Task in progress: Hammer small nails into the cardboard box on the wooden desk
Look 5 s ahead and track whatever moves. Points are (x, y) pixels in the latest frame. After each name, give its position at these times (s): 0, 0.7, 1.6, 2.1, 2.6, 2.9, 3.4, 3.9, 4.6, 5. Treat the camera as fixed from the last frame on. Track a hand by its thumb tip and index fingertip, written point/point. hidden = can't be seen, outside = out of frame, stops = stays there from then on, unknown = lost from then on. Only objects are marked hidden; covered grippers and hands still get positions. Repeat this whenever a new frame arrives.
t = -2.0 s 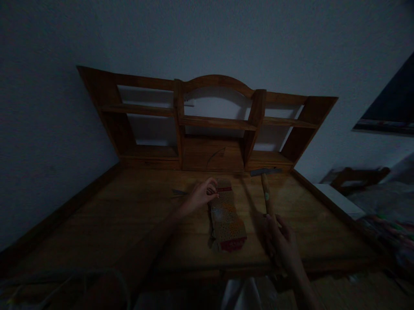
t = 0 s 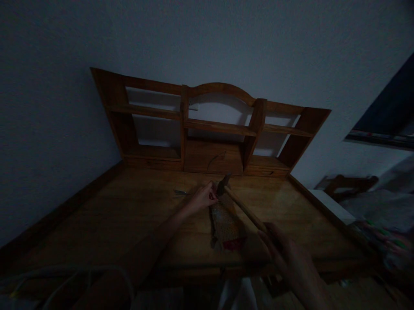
wooden-handled hammer: (245, 210) (250, 202) (246, 208) (248, 204) (250, 207) (261, 202) (262, 206) (259, 207) (255, 209) (256, 207)
small metal nail: hidden hidden hidden hidden hidden hidden hidden (189, 188) (212, 202) (222, 201)
left hand: (219, 201)/(215, 194) (219, 201)/(215, 193) (219, 201)/(214, 194) (219, 201)/(214, 192) (219, 201)/(214, 192) (193, 191)/(192, 187) (178, 191)/(176, 191) (191, 185)/(190, 182) (215, 201)/(208, 192) (224, 200)/(220, 190)
right hand: (263, 236)/(261, 227) (264, 228)/(263, 219) (262, 233)/(261, 225) (267, 234)/(265, 224) (267, 236)/(265, 227) (268, 219)/(264, 222) (269, 218)/(265, 223) unknown

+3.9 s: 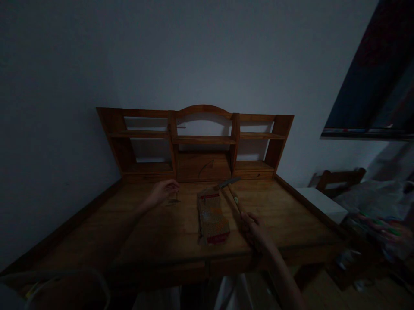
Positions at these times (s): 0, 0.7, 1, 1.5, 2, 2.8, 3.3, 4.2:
wooden-handled hammer: (239, 204) (236, 206) (236, 205) (236, 201) (234, 199) (227, 203) (227, 201) (224, 204)
small metal nail: (177, 194) (198, 205) (206, 203) (206, 206) (205, 205) (205, 207) (205, 207) hidden
left hand: (178, 191)/(178, 189) (201, 203)/(195, 197) (208, 202)/(204, 194) (207, 204)/(203, 197) (206, 205)/(202, 199) (206, 206)/(201, 200) (207, 206)/(201, 200) (185, 223)/(179, 224)

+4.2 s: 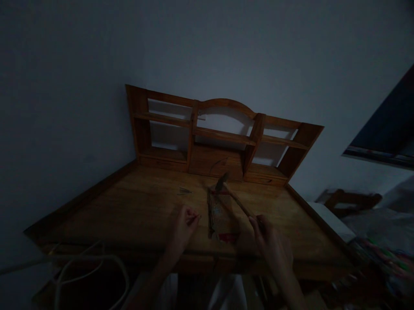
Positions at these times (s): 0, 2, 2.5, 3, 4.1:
wooden-handled hammer: (240, 204) (262, 214) (259, 196) (263, 194) hidden
small metal nail: hidden hidden (181, 189) hidden (219, 203)
left hand: (198, 215)/(192, 215) (177, 194)/(176, 192) (182, 190)/(181, 191) (197, 199)/(194, 197) (219, 201)/(217, 189)
right hand: (254, 221)/(255, 222) (267, 227)/(262, 235) (265, 210)/(260, 216) (268, 210)/(262, 215) unknown

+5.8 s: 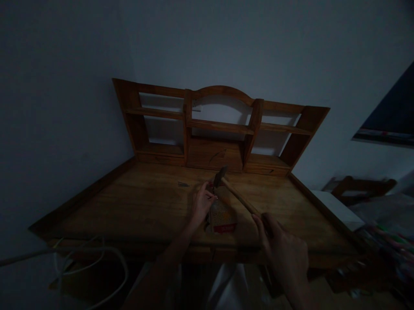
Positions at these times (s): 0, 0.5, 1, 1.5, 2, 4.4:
wooden-handled hammer: (241, 200) (240, 202) (238, 202) (241, 203) (241, 202) (260, 190)
left hand: (216, 196)/(210, 182) (216, 197)/(210, 182) (215, 197)/(210, 182) (214, 199)/(210, 183) (214, 199)/(210, 183) (185, 178)/(186, 176)
right hand: (257, 222)/(265, 222) (257, 223)/(263, 221) (256, 223)/(262, 217) (256, 224)/(263, 217) (257, 223)/(263, 217) (271, 205)/(264, 206)

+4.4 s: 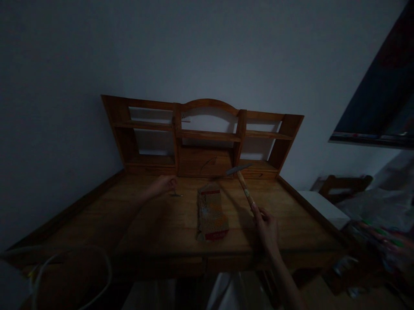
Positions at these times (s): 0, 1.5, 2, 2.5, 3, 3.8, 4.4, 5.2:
wooden-handled hammer: (248, 195) (241, 195) (240, 196) (239, 196) (239, 197) (237, 197) (237, 198) (240, 198)
small metal nail: (175, 189) (203, 206) stops
left hand: (176, 188)/(177, 186) (205, 208)/(205, 206) (206, 208)/(204, 197) (205, 205)/(198, 188) (206, 205)/(201, 189) (205, 207)/(203, 196) (206, 208)/(204, 199) (206, 208)/(205, 200)
right hand: (257, 207)/(253, 210) (252, 209)/(249, 212) (251, 208)/(249, 212) (250, 209)/(249, 212) (249, 209)/(248, 213) (248, 209)/(247, 214) (248, 209)/(247, 213) (254, 215)/(258, 214)

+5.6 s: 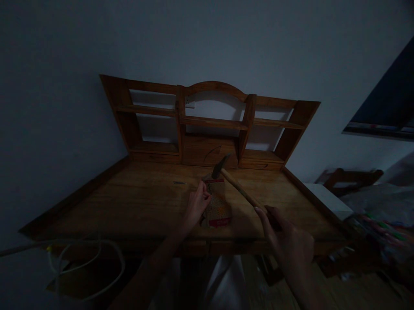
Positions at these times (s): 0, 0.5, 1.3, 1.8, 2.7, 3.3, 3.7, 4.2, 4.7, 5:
wooden-handled hammer: (240, 190) (238, 195) (242, 191) (233, 196) (229, 185) (228, 183) (233, 181) (235, 197) stops
left hand: (209, 196)/(208, 192) (209, 198)/(208, 194) (200, 202)/(199, 199) (191, 209)/(194, 208) stops
right hand: (259, 214)/(267, 209) (257, 219)/(263, 214) (260, 215)/(268, 210) (249, 212)/(255, 211) (243, 200)/(249, 203) (241, 195)/(246, 199) (246, 195)/(251, 199) (254, 217)/(259, 211) (256, 222)/(260, 214) (250, 216)/(255, 214)

